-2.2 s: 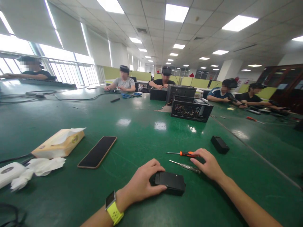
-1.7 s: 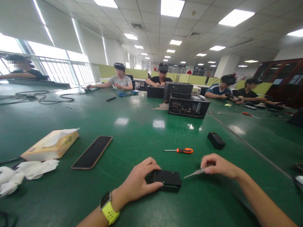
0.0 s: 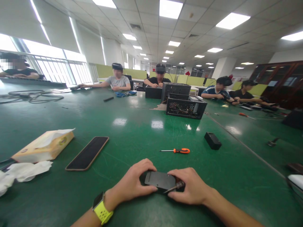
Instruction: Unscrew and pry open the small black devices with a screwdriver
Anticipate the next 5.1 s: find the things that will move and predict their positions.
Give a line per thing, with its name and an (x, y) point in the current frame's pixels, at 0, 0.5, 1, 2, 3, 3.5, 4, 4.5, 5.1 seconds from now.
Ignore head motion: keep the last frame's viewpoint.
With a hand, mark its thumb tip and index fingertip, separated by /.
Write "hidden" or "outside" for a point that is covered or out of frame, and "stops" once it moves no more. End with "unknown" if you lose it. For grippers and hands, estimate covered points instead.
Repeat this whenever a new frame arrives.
slim clear-handled screwdriver: (176, 186) (213, 162) (236, 148) (237, 148) (237, 148) (236, 148) (230, 146) (225, 145) (237, 148)
small black rectangular device: (161, 182) (205, 157) (227, 145) (227, 145) (227, 145) (227, 145) (226, 144) (224, 142) (227, 145)
left hand: (157, 190)/(158, 174) (154, 178)/(156, 165) (155, 181)/(158, 169) (155, 184)/(159, 170) (155, 185)/(159, 172) (155, 185)/(159, 172) (155, 185)/(158, 174) stops

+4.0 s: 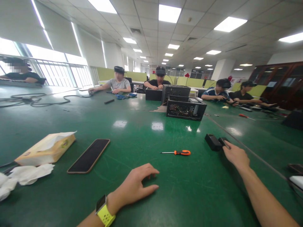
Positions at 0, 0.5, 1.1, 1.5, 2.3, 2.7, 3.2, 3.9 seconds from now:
slim clear-handled screwdriver: (231, 148) (225, 146) (237, 149) (237, 149) (210, 148) (183, 176) (192, 159) (186, 165)
small black rectangular device: (213, 143) (213, 143) (213, 143) (213, 143) (189, 147) (162, 184) stops
left hand: (157, 188)/(160, 176) (157, 188)/(159, 177) (156, 188)/(159, 177) (157, 188)/(159, 176) (157, 182)/(159, 163) (161, 195)/(159, 176) (160, 190)/(160, 177) (161, 194)/(159, 176)

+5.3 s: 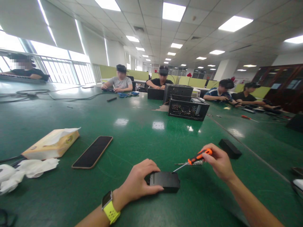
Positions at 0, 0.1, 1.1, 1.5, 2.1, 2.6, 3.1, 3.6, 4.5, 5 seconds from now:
orange and black screwdriver: (193, 160) (191, 159) (184, 159) (184, 158) (183, 156) (184, 158) (180, 162) (179, 162) (175, 167) (178, 169)
right hand: (202, 153)/(202, 154) (196, 155)/(205, 159) (192, 155)/(185, 146) (190, 153)/(184, 144) (189, 154)/(184, 146) (190, 153)/(185, 145) (180, 149)/(186, 156) (180, 148)/(185, 156) (181, 167)/(179, 155) (179, 169)/(177, 156)

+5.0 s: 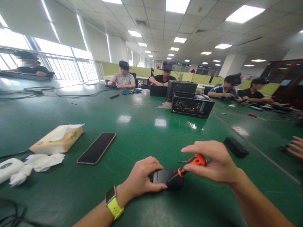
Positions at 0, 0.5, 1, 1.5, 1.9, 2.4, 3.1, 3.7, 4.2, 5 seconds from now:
orange and black screwdriver: (184, 169) (184, 169) (180, 166) (180, 167) (183, 168) (184, 169) (184, 145) (177, 153) (175, 149) (175, 149)
slim clear-handled screwdriver: (187, 161) (187, 161) (187, 161) (187, 161) (187, 161) (187, 161) (187, 161) (187, 161) (201, 168) (199, 177)
right hand: (185, 168)/(183, 155) (185, 168)/(183, 153) (186, 165)/(181, 151) (187, 167)/(181, 153) (186, 167)/(181, 152) (186, 175)/(184, 158) (190, 143)/(193, 142) (185, 155)/(185, 150) (203, 169)/(201, 170) (202, 179)/(198, 179)

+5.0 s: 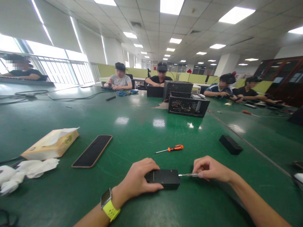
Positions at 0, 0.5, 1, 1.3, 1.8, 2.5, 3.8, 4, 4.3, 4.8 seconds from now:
orange and black screwdriver: (172, 149) (172, 149) (172, 149) (172, 149) (172, 149) (172, 149) (182, 153) (183, 157) (185, 159) (187, 157)
slim clear-handled screwdriver: (192, 175) (194, 169) (184, 181) (210, 145) (237, 149) (183, 157) (179, 149) stops
small black rectangular device: (231, 144) (231, 144) (231, 144) (231, 144) (231, 148) (161, 183) stops
small black rectangular device: (163, 178) (165, 178) (174, 178) (206, 142) (201, 131) stops
left hand: (163, 188)/(160, 173) (163, 186)/(161, 173) (163, 188)/(159, 166) (161, 178)/(160, 166) (158, 173)/(158, 164) (163, 194)/(165, 176) (165, 191)/(165, 176) stops
right hand: (198, 177)/(194, 177) (195, 177)/(192, 175) (179, 189)/(175, 176) (205, 146)/(210, 148) (233, 153)/(239, 155) (183, 159)/(180, 158) (186, 145)/(186, 146) (184, 153)/(190, 153) (190, 156)/(186, 150) (188, 148)/(186, 148)

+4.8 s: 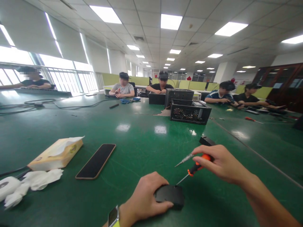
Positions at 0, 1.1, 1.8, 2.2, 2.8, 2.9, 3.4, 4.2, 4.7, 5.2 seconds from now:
orange and black screwdriver: (194, 169) (194, 170) (192, 170) (192, 171) (189, 177) (187, 177) (185, 181) (187, 183) (185, 177) (185, 177)
right hand: (194, 159)/(192, 159) (196, 162)/(204, 165) (198, 167)/(199, 164) (197, 168)/(203, 166) (195, 171)/(198, 169) (193, 172)/(196, 169) (189, 176)/(194, 172) (193, 180)/(202, 177) (195, 174)/(193, 170) (196, 173)/(190, 166)

